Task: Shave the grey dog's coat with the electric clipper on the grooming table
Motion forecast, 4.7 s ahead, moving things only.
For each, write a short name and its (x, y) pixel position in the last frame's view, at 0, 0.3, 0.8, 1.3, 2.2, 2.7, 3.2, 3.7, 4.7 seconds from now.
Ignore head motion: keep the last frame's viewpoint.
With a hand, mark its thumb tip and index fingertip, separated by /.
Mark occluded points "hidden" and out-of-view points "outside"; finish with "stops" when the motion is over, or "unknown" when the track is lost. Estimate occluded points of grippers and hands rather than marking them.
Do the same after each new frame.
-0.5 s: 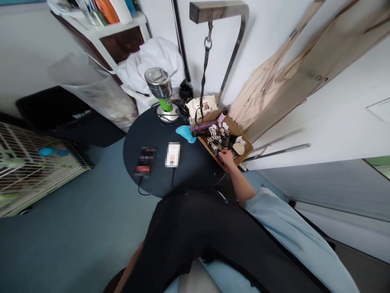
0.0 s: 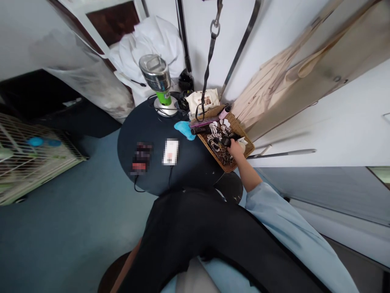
right hand: (228, 148)/(230, 141) (230, 148)/(230, 150) (218, 146)/(219, 140) (208, 145)/(211, 141) (213, 142)/(210, 140) (223, 144)/(224, 142) unknown

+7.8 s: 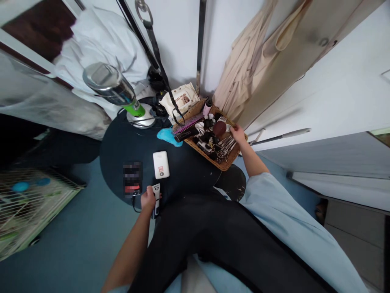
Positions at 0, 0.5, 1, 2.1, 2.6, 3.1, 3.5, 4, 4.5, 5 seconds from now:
right hand: (229, 129)/(231, 127) (218, 151)/(220, 144) (224, 138)/(225, 134) (210, 147)/(210, 146) (220, 145)/(217, 137) (220, 145)/(216, 135) (217, 144)/(216, 147) (219, 150)/(217, 149) (207, 141)/(207, 142) (209, 144)/(210, 142)

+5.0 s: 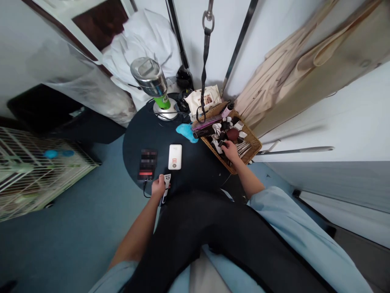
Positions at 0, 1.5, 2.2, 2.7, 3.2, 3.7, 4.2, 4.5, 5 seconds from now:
long black grooming tool: (204, 132) (204, 132) (204, 132) (204, 132) (204, 132) (204, 132) (224, 124) (227, 124) hidden
right hand: (222, 146)/(223, 144) (225, 144)/(224, 145) (228, 138)/(231, 130) (229, 134)/(228, 132) (224, 144)/(223, 141) (227, 132)/(228, 129) (216, 127)/(215, 126) (218, 127)/(218, 124) (219, 133)/(218, 125)

